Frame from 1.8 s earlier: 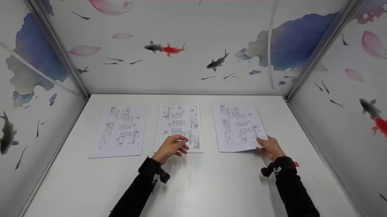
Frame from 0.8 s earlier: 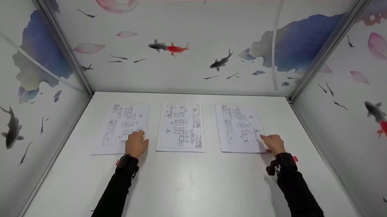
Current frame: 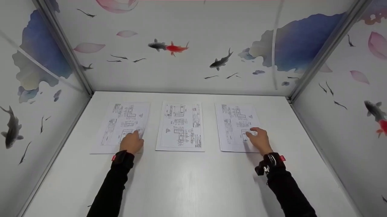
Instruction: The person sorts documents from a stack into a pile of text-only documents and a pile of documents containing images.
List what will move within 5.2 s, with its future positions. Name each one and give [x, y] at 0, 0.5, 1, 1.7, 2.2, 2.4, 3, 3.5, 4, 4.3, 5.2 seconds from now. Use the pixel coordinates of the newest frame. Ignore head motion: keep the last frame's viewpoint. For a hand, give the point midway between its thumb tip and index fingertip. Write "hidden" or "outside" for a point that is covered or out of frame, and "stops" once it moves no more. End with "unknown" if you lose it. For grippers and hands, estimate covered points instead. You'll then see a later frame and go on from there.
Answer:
left hand: [143, 139] [144, 146] [146, 148] [140, 147] [123, 128] [118, 126] [143, 148] [143, 149] [145, 149] [146, 148] [144, 144]
right hand: [251, 131] [234, 132] [222, 138] [198, 142] [191, 145] stops

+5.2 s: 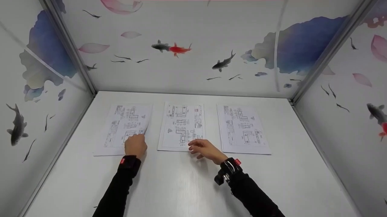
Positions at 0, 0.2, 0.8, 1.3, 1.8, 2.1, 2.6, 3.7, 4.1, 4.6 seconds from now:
technical drawing sheet: [126, 128] [125, 127] [116, 116] [138, 99] [180, 110] [190, 109] [194, 107] [188, 115] [185, 119] [182, 120]
left hand: [146, 143] [141, 142] [130, 128] [155, 127] [182, 135] [189, 141] [193, 144] [167, 125] [170, 130] [165, 134]
right hand: [193, 147] [193, 148] [192, 147] [186, 145] [187, 125] [192, 124] [201, 124] [203, 125] [203, 129] [205, 133]

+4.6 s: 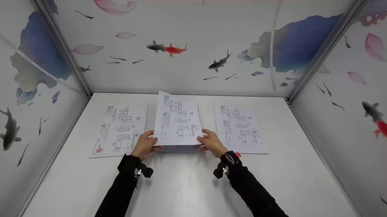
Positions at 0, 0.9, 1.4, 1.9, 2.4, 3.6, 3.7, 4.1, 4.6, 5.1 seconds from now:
left hand: [162, 136] [162, 138] [160, 142] [160, 144] [160, 144] [141, 143] [142, 143] [143, 146] [135, 143] [132, 132]
right hand: [202, 134] [205, 140] [206, 143] [205, 143] [205, 143] [198, 139] [196, 140] [194, 142] [191, 145] [188, 147]

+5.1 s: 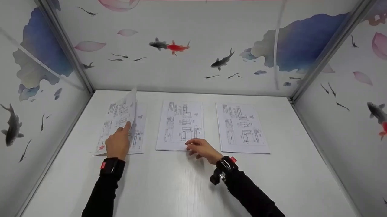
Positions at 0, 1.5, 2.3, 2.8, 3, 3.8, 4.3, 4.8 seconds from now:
technical drawing sheet with red stamp: [119, 123] [125, 130] [129, 129] [129, 114] [140, 109] [172, 108] [179, 108] [181, 106]
left hand: [133, 129] [124, 144] [118, 142] [116, 126] [126, 121] [157, 118] [167, 121] [170, 121]
right hand: [190, 146] [186, 146] [185, 148] [181, 147] [179, 144] [189, 131] [199, 126] [202, 124]

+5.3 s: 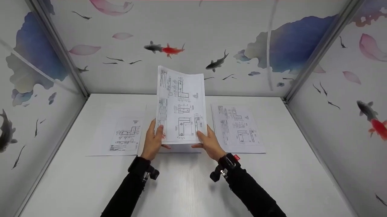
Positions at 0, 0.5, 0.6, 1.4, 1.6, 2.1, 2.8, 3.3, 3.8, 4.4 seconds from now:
technical drawing sheet with red stamp: [181, 107] [193, 115] [196, 117] [216, 119] [223, 118] [235, 118] [237, 126] stops
left hand: [166, 122] [181, 135] [183, 136] [200, 138] [205, 143] [198, 142] [198, 142] [200, 143] [198, 143] [181, 142]
right hand: [200, 127] [215, 128] [218, 128] [240, 133] [249, 134] [258, 137] [262, 142] [263, 139] [264, 142] [265, 139]

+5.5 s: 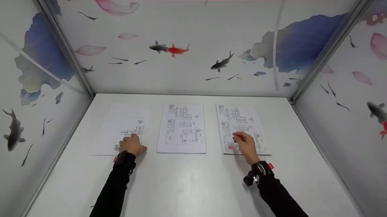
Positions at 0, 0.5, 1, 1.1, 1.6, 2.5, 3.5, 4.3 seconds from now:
mostly blank sheet with small drawing: [122, 128] [122, 129] [122, 129] [122, 128] [148, 114] [198, 124] [203, 124] [196, 128]
left hand: [143, 143] [142, 137] [138, 140] [139, 140] [149, 129] [185, 132] [181, 129] [177, 132]
right hand: [236, 136] [213, 145] [207, 148] [205, 148] [196, 144] [200, 120] [206, 122] [208, 125]

